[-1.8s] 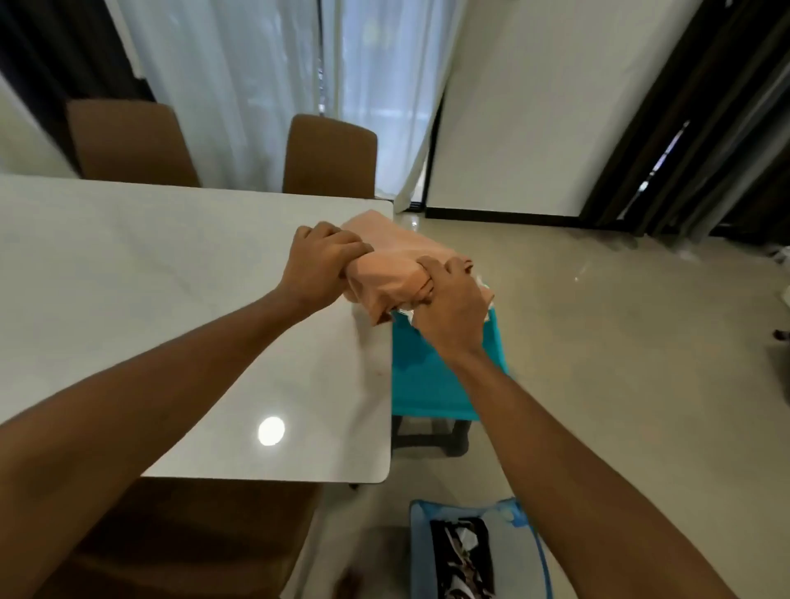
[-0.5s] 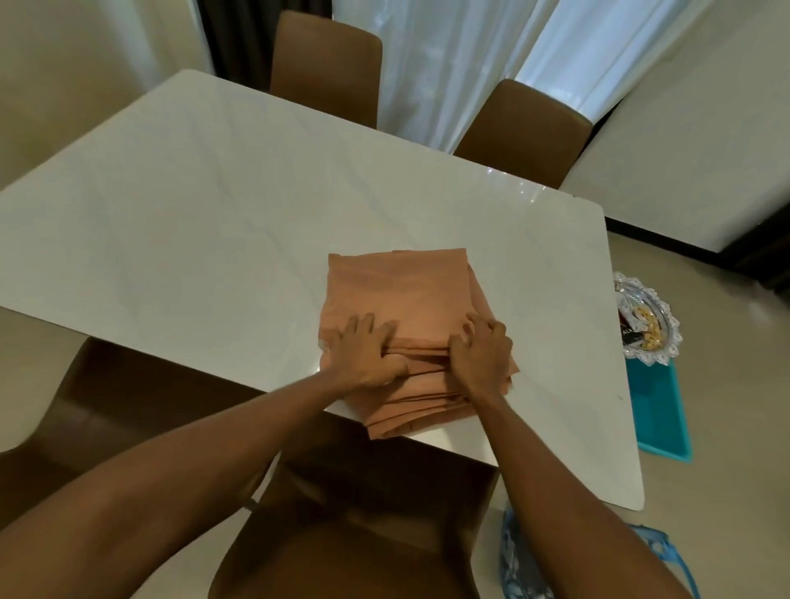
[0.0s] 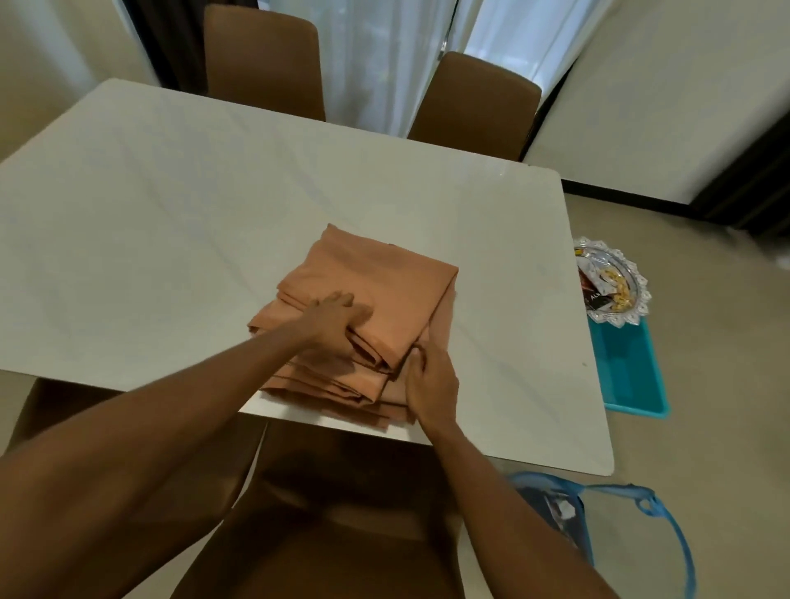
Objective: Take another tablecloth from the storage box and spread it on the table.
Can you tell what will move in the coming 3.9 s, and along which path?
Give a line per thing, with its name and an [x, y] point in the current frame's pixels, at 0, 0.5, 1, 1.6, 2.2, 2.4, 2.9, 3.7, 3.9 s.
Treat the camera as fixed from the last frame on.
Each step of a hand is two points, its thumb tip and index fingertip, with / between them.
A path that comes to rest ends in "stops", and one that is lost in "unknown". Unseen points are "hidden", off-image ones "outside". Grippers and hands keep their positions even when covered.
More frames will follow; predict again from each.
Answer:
peach tablecloth: [368, 319] [374, 325] [372, 323] [354, 322] [344, 323] [296, 302] [280, 307] [314, 313] [326, 308]
left hand: [356, 358]/[369, 306] [376, 309]/[375, 311] [351, 314]/[366, 318] [435, 340]/[401, 290] [286, 253]/[305, 251] [157, 244]/[166, 232] [254, 332]/[262, 300] [350, 374]/[340, 334] [346, 379]/[338, 332]
right hand: [417, 349]/[412, 348] [422, 350]/[423, 332] [429, 322]/[460, 303] [429, 285]/[435, 298] [340, 239]/[346, 232] [304, 288]/[311, 274] [274, 356]/[301, 342] [357, 342]/[370, 329] [359, 346]/[372, 325]

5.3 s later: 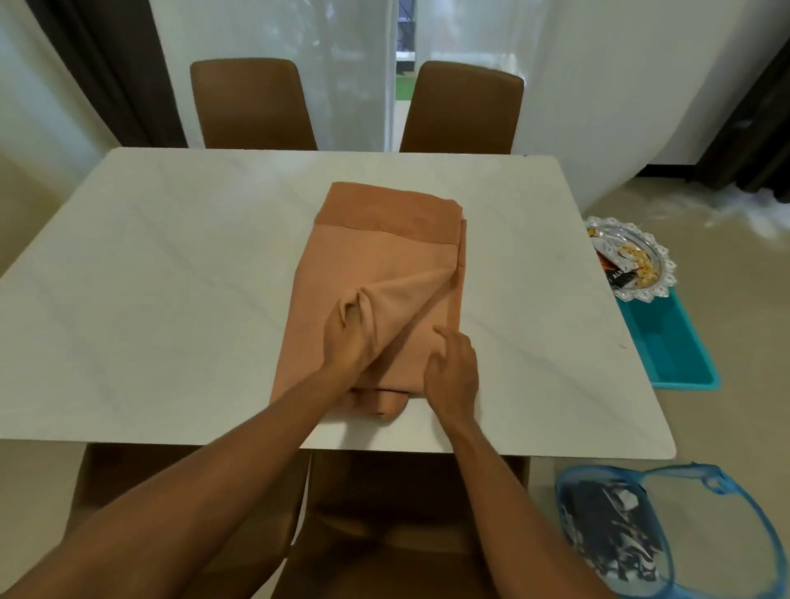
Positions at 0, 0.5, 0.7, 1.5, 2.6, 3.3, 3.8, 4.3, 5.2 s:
peach tablecloth: [380, 294] [308, 297] [298, 306] [310, 308] [286, 315] [258, 324] [286, 328] [238, 311] [212, 297]
left hand: [351, 301]/[362, 307] [132, 306]/[153, 310] [90, 366]/[104, 366] [346, 398]/[350, 366] [149, 288]/[154, 282] [179, 306]/[190, 295] [256, 235]/[256, 232] [72, 252]/[56, 234] [107, 310]/[97, 292]
right hand: [439, 346]/[439, 331] [323, 383]/[339, 356] [314, 372]/[331, 362] [362, 388]/[362, 382] [321, 370]/[336, 345] [284, 309]/[289, 298] [293, 269]/[312, 255] [291, 255]/[311, 248] [281, 259]/[295, 248]

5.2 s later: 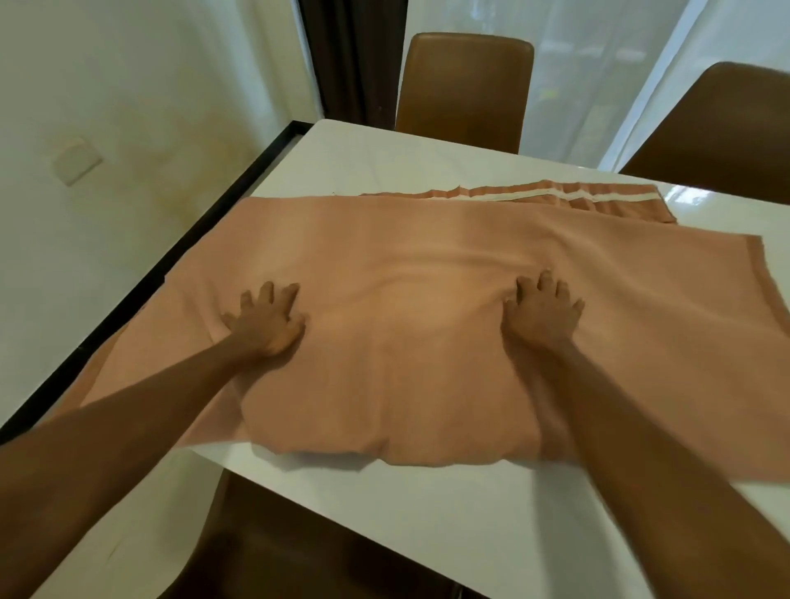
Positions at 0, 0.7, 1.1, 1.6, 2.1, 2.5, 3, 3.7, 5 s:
peach tablecloth: [413, 327] [445, 324] [422, 353] [493, 374] [518, 361] [514, 333] [495, 361] [466, 377] [451, 398]
left hand: [302, 315]/[293, 288] [460, 381]/[442, 332] [517, 402]/[464, 380] [511, 410]/[494, 351] [542, 329]/[516, 290] [548, 292]/[524, 253] [454, 390]/[440, 354] [370, 431]/[365, 386] [380, 512]/[390, 492]
right hand: [509, 301]/[522, 288] [506, 328]/[525, 300] [455, 326]/[447, 295] [548, 378]/[554, 357] [562, 300]/[576, 274] [537, 340]/[556, 313] [528, 330]/[555, 303] [397, 486]/[424, 435] [459, 502]/[459, 474]

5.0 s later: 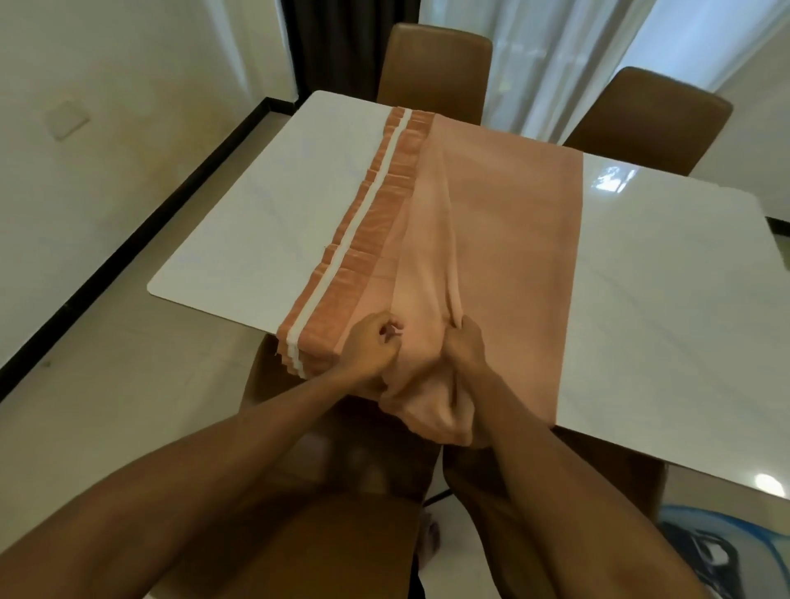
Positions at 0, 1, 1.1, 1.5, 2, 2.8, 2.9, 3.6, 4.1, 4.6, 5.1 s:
peach tablecloth: [444, 266] [509, 285] [521, 291] [535, 293] [530, 289] [541, 277] [542, 280] [590, 292] [582, 301] [579, 287] [580, 287]
left hand: [400, 338]/[406, 327] [502, 315]/[479, 292] [517, 315]/[485, 290] [520, 317]/[485, 295] [519, 278]/[506, 269] [533, 236]/[512, 216] [533, 237]/[511, 217] [593, 262]/[574, 241] [596, 261]/[577, 242] [642, 279]/[620, 259] [643, 275]/[620, 263]
right hand: [450, 331]/[448, 323] [587, 345]/[590, 322] [610, 350]/[614, 328] [667, 372]/[678, 355] [597, 301]/[601, 287] [668, 286]/[686, 277] [669, 287]/[686, 280] [701, 288]/[708, 273] [705, 293]/[715, 282] [706, 294]/[721, 282] [702, 292]/[709, 276]

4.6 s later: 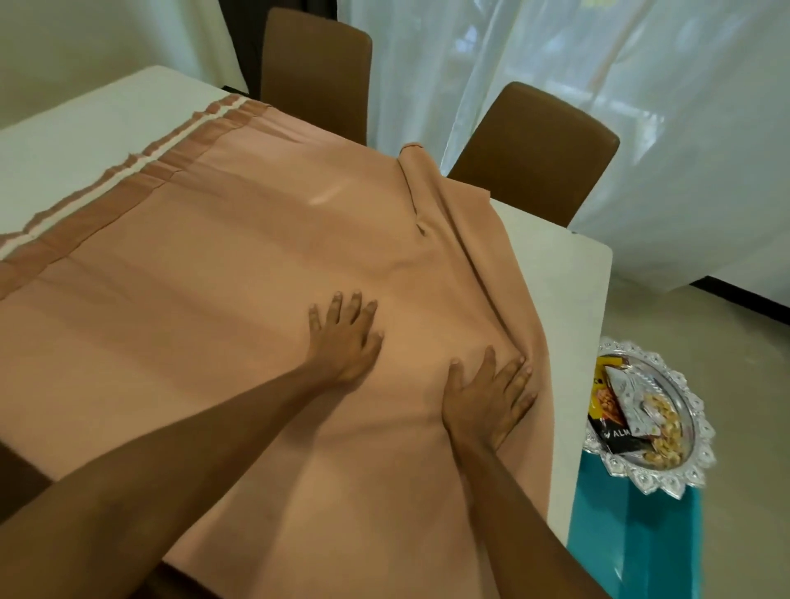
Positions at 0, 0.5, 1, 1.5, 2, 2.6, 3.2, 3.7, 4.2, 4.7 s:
peach tablecloth: [284, 327] [282, 328] [336, 278] [383, 264] [377, 280] [320, 321] [201, 355] [127, 341] [139, 279] [41, 251]
left hand: [378, 330]/[372, 301] [382, 326]/[372, 306] [442, 250]/[420, 233] [480, 249]/[462, 227] [488, 266]/[472, 242] [288, 358]/[278, 336] [45, 430]/[48, 385] outside outside outside
right hand: [460, 364]/[495, 352] [455, 361]/[480, 342] [482, 263]/[481, 248] [518, 256]/[522, 237] [518, 272]/[526, 254] [370, 352]/[383, 325] [58, 447]/[122, 390] outside/[55, 379] outside/[27, 255] outside

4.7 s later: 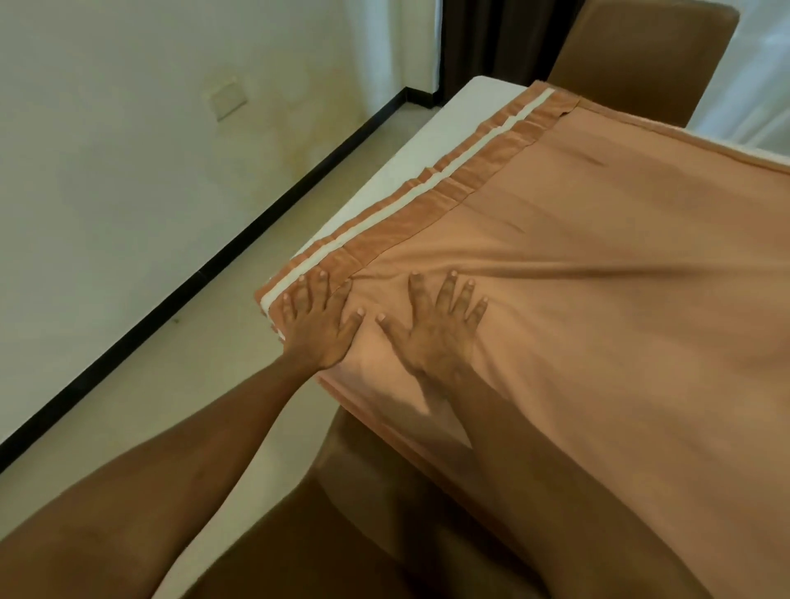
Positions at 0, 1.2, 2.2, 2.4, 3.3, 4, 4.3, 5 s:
peach tablecloth: [562, 315] [498, 234] [534, 174] [539, 163] [560, 215] [608, 218] [605, 216] [585, 235]
left hand: [359, 307]/[340, 272] [422, 175]/[430, 165] [492, 106]/[500, 95] [493, 93]/[496, 80] [567, 147]/[586, 134] [703, 159]/[734, 129] [702, 165]/[723, 153] [644, 218]/[675, 219]
right hand: [384, 310]/[421, 269] [431, 173]/[466, 166] [509, 117]/[543, 117] [507, 102]/[541, 102] [600, 171]/[640, 180] [747, 159]/[782, 177] [751, 159]/outside [683, 278]/[722, 302]

